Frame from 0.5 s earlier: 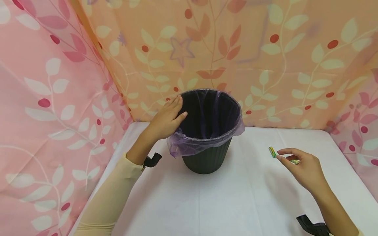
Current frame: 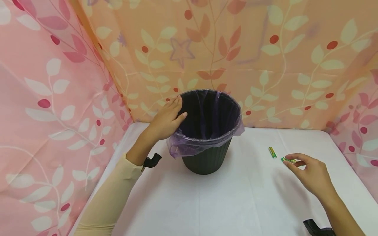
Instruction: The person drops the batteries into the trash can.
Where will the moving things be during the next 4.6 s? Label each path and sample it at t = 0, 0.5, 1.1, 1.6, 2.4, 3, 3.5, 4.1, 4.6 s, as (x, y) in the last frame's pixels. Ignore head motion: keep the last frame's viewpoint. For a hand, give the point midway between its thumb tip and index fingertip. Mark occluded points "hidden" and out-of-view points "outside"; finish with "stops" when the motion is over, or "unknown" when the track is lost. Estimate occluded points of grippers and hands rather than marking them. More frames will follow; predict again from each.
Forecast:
right hand: (286, 161) (293, 165) (298, 167) (293, 168) (290, 169) (291, 167) (291, 168) (292, 169) (289, 166)

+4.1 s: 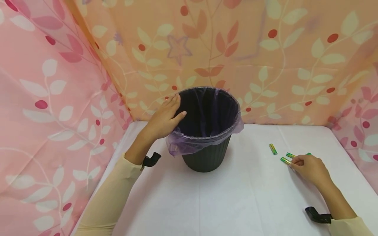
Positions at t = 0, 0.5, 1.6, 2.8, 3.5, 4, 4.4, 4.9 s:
green and yellow battery: (286, 161) (284, 157) (276, 141) (253, 128) (236, 118) (228, 114) (222, 114) hidden
right hand: (293, 166) (289, 163) (283, 146) (262, 128) (243, 117) (234, 113) (228, 112) (224, 110)

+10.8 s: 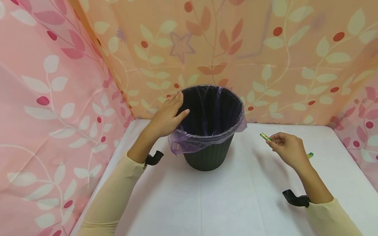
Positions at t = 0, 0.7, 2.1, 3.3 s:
green and yellow battery: (266, 138) (261, 127) (237, 113) hidden
right hand: (269, 142) (265, 132) (241, 118) (216, 108)

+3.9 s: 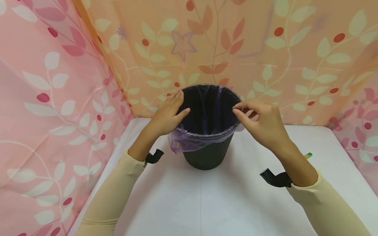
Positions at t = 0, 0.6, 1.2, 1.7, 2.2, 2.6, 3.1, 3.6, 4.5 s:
right hand: (235, 112) (256, 125) (268, 139) (277, 149) (289, 155) (297, 157) (298, 158) (296, 158) (294, 159)

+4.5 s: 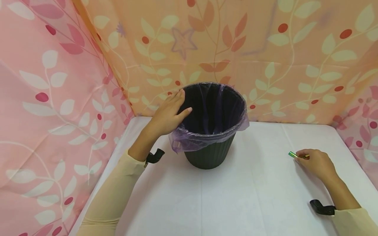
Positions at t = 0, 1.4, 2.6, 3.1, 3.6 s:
green and yellow battery: (294, 155) (284, 144) (263, 119) (248, 107) (233, 102)
right hand: (297, 158) (287, 148) (269, 123) (252, 109) (239, 104)

